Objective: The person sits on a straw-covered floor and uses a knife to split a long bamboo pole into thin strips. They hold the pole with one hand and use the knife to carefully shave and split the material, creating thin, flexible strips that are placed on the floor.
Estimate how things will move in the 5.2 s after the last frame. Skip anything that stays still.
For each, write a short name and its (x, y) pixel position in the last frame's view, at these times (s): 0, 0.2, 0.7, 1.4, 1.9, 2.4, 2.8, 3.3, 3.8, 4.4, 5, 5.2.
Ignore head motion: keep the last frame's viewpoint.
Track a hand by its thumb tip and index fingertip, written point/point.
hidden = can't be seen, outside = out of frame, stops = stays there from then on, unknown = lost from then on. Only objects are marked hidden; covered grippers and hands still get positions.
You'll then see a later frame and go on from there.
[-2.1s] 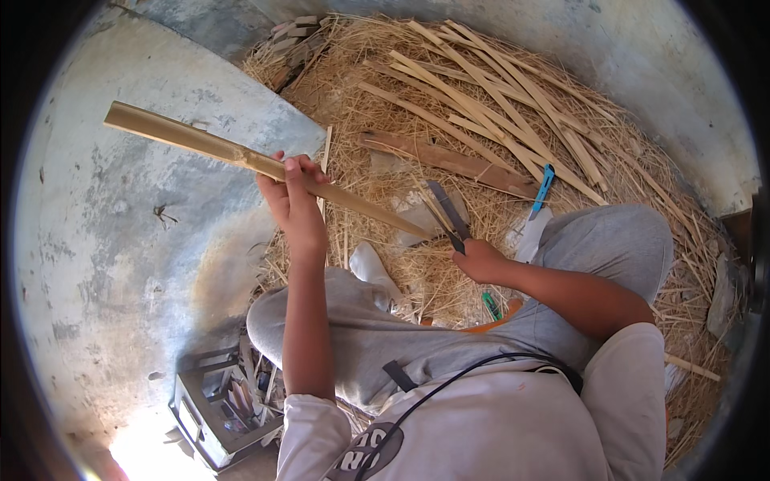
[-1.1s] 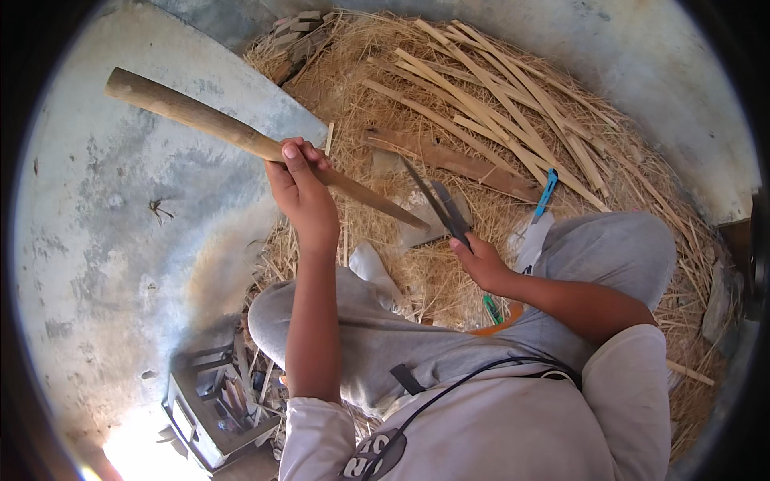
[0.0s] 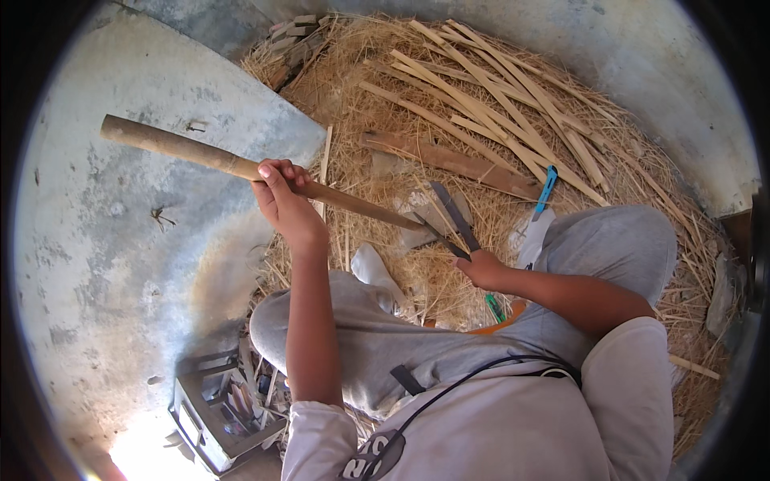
long split bamboo pole: (255, 171) (256, 172) (260, 186) (258, 183) (249, 178) (257, 177) (262, 179) (269, 190) (270, 186) (288, 192) (285, 185) (283, 187)
black-handled kitchen knife: (445, 239) (434, 201) (432, 216) (434, 232) (420, 229) (438, 221) (441, 211) (434, 214) (443, 202) (440, 254) (443, 202) (441, 192)
left hand: (261, 166)/(279, 168) (260, 168)/(278, 170) (246, 179)/(264, 179) (246, 174)/(265, 177) (249, 173)/(268, 176) (250, 169)/(269, 173) (248, 170)/(268, 176) (244, 178)/(265, 181) (247, 171)/(267, 175) (260, 177)/(276, 181) (269, 173)/(292, 178) (269, 178)/(290, 180)
right hand: (453, 258)/(467, 272) (449, 231)/(454, 248) (446, 246)/(459, 263) (449, 247)/(461, 265) (446, 242)/(464, 265) (446, 255)/(461, 268) (446, 241)/(454, 254) (441, 252)/(455, 265) (444, 242)/(453, 255) (451, 268)/(466, 276) (447, 231)/(459, 244) (447, 222)/(457, 237)

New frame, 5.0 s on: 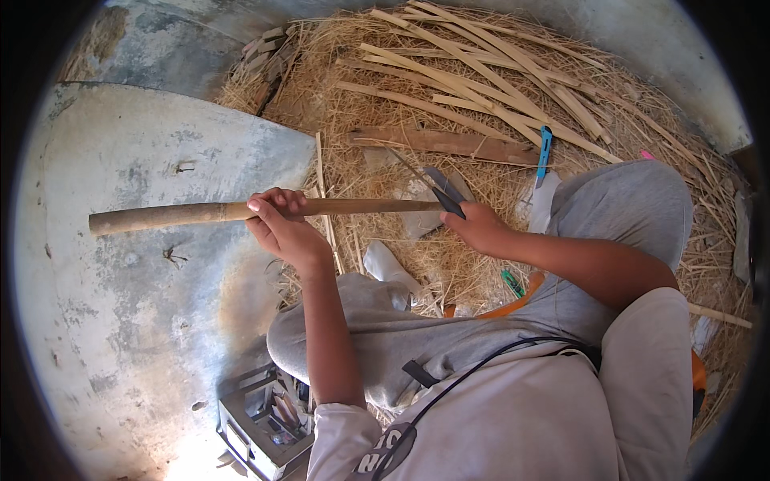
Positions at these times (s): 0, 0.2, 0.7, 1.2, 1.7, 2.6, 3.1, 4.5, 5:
long split bamboo pole: (265, 209) (263, 212) (250, 212) (248, 202) (246, 195) (249, 202) (250, 203) (241, 199) (245, 196)
black-handled kitchen knife: (433, 189) (428, 179) (430, 162) (433, 146) (431, 148) (420, 167) (423, 155) (430, 210) (435, 221)
left hand: (246, 203)/(271, 201) (247, 208)/(269, 204) (242, 204)/(263, 204) (239, 195)/(260, 194) (237, 188)/(261, 188) (233, 193)/(253, 193) (232, 196)/(253, 196) (237, 190)/(259, 193) (238, 187)/(258, 187)
right hand: (442, 217)/(457, 228) (440, 208)/(454, 221) (440, 202)/(451, 216) (441, 195)/(446, 213) (442, 199)/(443, 209) (437, 207)/(442, 218) (438, 196)/(440, 200) (450, 222)/(454, 235) (451, 243)/(465, 250)

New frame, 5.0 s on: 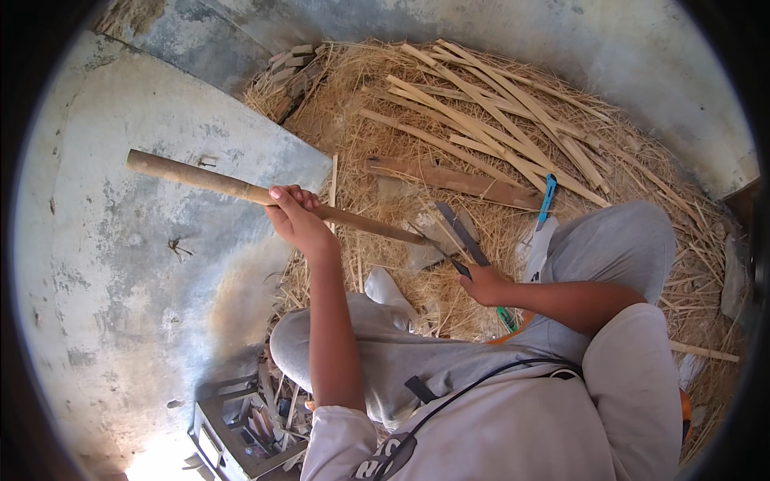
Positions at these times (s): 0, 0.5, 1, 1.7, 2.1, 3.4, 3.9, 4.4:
long split bamboo pole: (277, 200) (278, 208) (277, 213) (272, 224) (276, 216) (275, 220) (277, 222) (277, 210)
black-handled kitchen knife: (443, 253) (447, 240) (429, 222) (441, 232) (449, 256) (457, 253) (462, 248) (437, 232)
left hand: (272, 189)/(290, 195) (270, 197)/(289, 202) (268, 204)/(287, 207) (263, 216)/(285, 218) (280, 207)/(298, 210) (266, 212)/(287, 215) (259, 214)/(281, 215) (253, 196)/(277, 195)
right hand: (456, 275)/(468, 282) (452, 263)/(461, 262) (442, 242)/(450, 256) (448, 252)/(456, 261) (456, 270)/(469, 277) (468, 273)/(479, 285) (474, 272)/(494, 282) (450, 243)/(466, 264)

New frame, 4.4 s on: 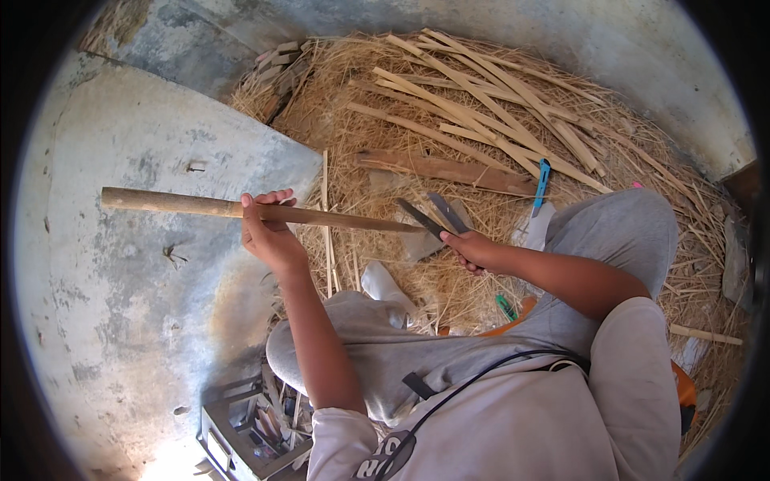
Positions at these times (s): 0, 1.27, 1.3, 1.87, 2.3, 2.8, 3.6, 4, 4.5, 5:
long split bamboo pole: (262, 212) (253, 236) (253, 236) (250, 224) (248, 227) (250, 223) (254, 224) (258, 217) (253, 220) (254, 229)
black-handled kitchen knife: (428, 224) (431, 237) (431, 226) (444, 244) (435, 250) (442, 126) (438, 248) (479, 132) (441, 243) (434, 198)
left hand: (237, 200)/(262, 197) (189, 246)/(234, 240) (188, 246)/(234, 240) (194, 232)/(238, 225) (193, 239)/(236, 229) (198, 230)/(241, 226) (207, 218)/(244, 223) (211, 205)/(247, 216) (215, 209)/(250, 220) (217, 226)/(264, 231)
right hand: (442, 234)/(459, 254) (439, 235)/(450, 257) (440, 230)/(450, 253) (452, 261)/(464, 272) (443, 275)/(454, 288) (444, 179)/(449, 194) (447, 284)/(458, 287) (462, 187)/(468, 206) (447, 254)/(455, 257) (450, 219)/(461, 233)

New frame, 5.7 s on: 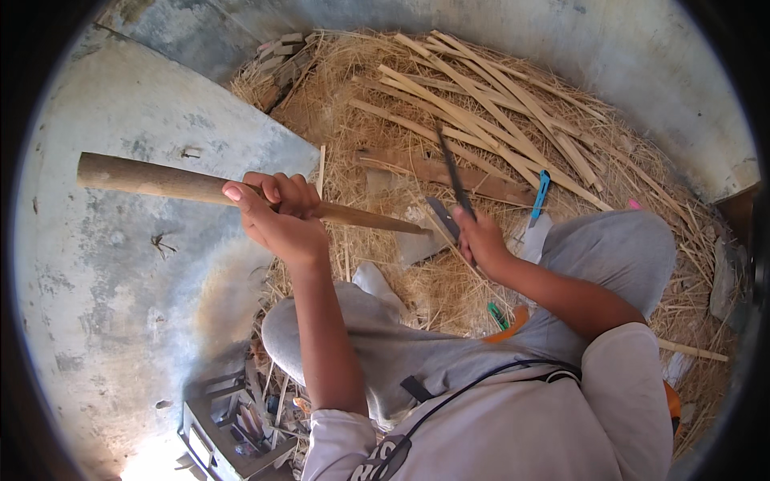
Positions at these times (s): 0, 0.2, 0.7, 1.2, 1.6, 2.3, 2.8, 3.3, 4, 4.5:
long split bamboo pole: (255, 195) (260, 188) (260, 190) (261, 196) (261, 194) (252, 188) (243, 210) (245, 195) (244, 214) (219, 233)
black-handled kitchen knife: (455, 177) (452, 230) (492, 146) (439, 206) (443, 246) (439, 242) (430, 181) (436, 243) (446, 283) (446, 283)
wooden-handled machete: (446, 219) (446, 219) (446, 219) (446, 219) (446, 219) (446, 219) (446, 219) (446, 219) (446, 219) (453, 245)
left hand: (218, 188)/(272, 199) (226, 178)/(280, 193) (215, 181)/(267, 193) (209, 187)/(260, 195) (214, 181)/(265, 192) (224, 184)/(284, 196) (220, 211)/(282, 214) (217, 191)/(270, 197) (203, 208)/(258, 212) (191, 242)/(258, 233)
right hand: (458, 212)/(464, 230) (450, 250)/(458, 260) (464, 208)/(463, 213) (446, 218)/(453, 229) (450, 269)/(465, 282) (450, 245)/(465, 258) (447, 207)/(452, 230) (448, 250)/(465, 261) (486, 276)/(493, 271) (485, 275)/(490, 268)

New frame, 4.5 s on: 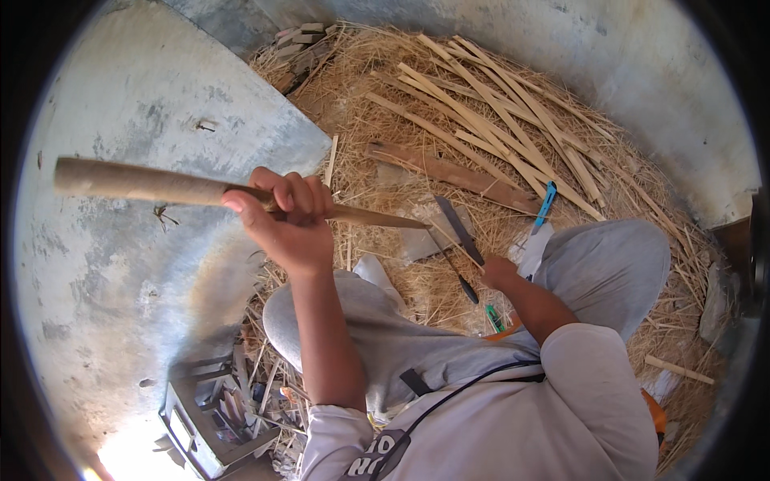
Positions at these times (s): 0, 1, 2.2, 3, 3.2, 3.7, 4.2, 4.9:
long split bamboo pole: (243, 198) (254, 161) (256, 172) (260, 175) (246, 179) (260, 186) (257, 197) (222, 265)
wooden-handled machete: (466, 239) (449, 226) (460, 223) (463, 234) (470, 192) (463, 234) (493, 256) (467, 232)
thin bamboo sliver: hidden hidden (440, 228) (455, 235) (444, 171) (478, 256) (449, 233) (449, 233)
left hand: (214, 204)/(283, 204) (234, 160)/(285, 172) (223, 172)/(278, 183) (226, 178)/(285, 201) (207, 179)/(273, 192) (261, 189)/(313, 184) (251, 199)/(305, 195) (159, 306)/(214, 274)
right hand: (485, 278)/(490, 271) (471, 232)/(477, 245) (485, 227)/(489, 213) (504, 226)/(492, 210) (498, 211)/(496, 188) (475, 231)/(471, 259) (510, 241)/(515, 221) (477, 285)/(484, 284)

